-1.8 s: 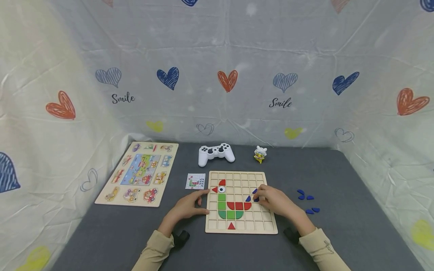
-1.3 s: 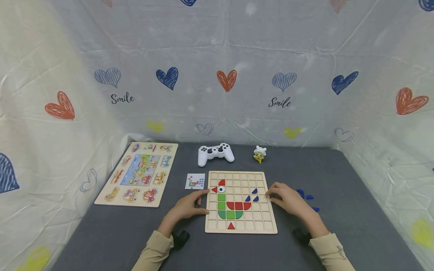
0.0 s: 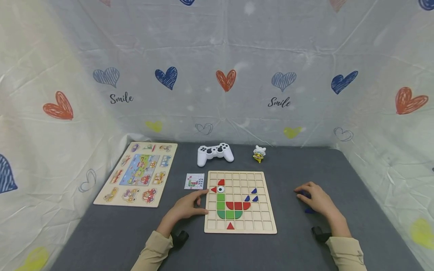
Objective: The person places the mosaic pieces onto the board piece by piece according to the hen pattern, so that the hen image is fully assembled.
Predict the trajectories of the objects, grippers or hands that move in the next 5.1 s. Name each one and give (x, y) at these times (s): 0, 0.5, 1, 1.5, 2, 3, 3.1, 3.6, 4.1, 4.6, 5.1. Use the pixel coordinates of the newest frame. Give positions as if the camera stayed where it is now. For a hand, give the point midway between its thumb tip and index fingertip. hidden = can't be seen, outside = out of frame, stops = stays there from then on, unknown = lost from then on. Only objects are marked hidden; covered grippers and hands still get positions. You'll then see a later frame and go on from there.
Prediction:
blue mosaic piece: hidden (297, 194) (298, 193) (299, 194) (290, 191) (263, 202) (262, 205) (257, 207) stops
right hand: (296, 194) (297, 194) (299, 195) (299, 196) (289, 193) (261, 204) (260, 205) (255, 206) (256, 208) (263, 207) (284, 204)

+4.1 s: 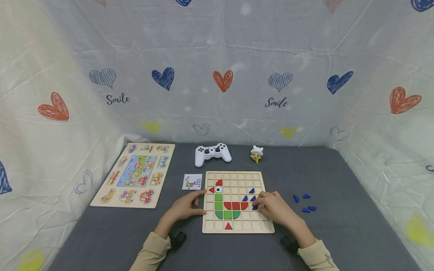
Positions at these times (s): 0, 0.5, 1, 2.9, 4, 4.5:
blue mosaic piece: (296, 199) (296, 199) hidden (275, 195) (259, 190) (258, 191)
right hand: (253, 208) (260, 207) (281, 204) (273, 196) (258, 192) (259, 192)

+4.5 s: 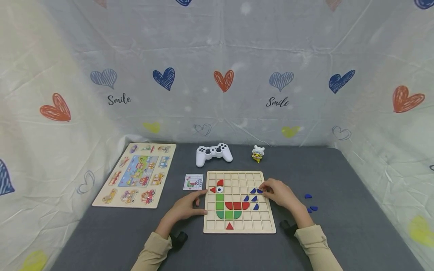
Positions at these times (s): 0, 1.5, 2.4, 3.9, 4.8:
blue mosaic piece: (309, 196) (307, 196) (304, 195) (269, 193) (261, 197)
right hand: (260, 192) (302, 198) (301, 197) (266, 194) (259, 198)

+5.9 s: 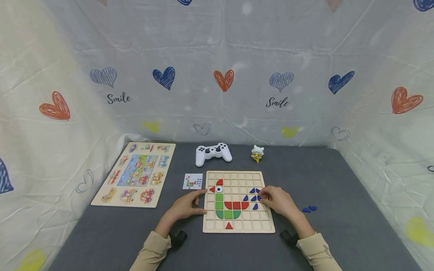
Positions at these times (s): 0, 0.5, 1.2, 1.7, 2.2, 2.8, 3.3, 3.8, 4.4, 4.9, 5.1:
blue mosaic piece: (307, 210) hidden hidden (306, 211) (305, 208) (294, 202) (279, 201) (266, 202) (261, 206) stops
right hand: (258, 199) (271, 199) (296, 207) (305, 214) (305, 212) (292, 205) (275, 202) (263, 204) (261, 207) (264, 206) (265, 208)

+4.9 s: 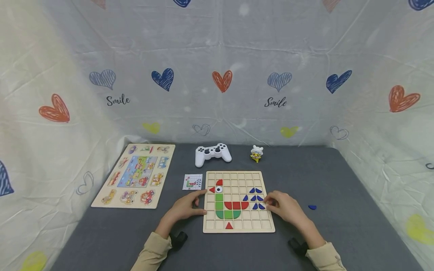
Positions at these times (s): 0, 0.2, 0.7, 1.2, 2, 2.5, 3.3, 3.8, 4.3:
blue mosaic piece: (312, 207) (312, 207) (312, 207) (312, 207) (312, 206) (309, 208) (283, 210) (272, 213) hidden
right hand: (264, 206) (265, 207) (266, 209) (285, 208) (309, 209) (309, 211) (282, 212) (271, 214) unknown

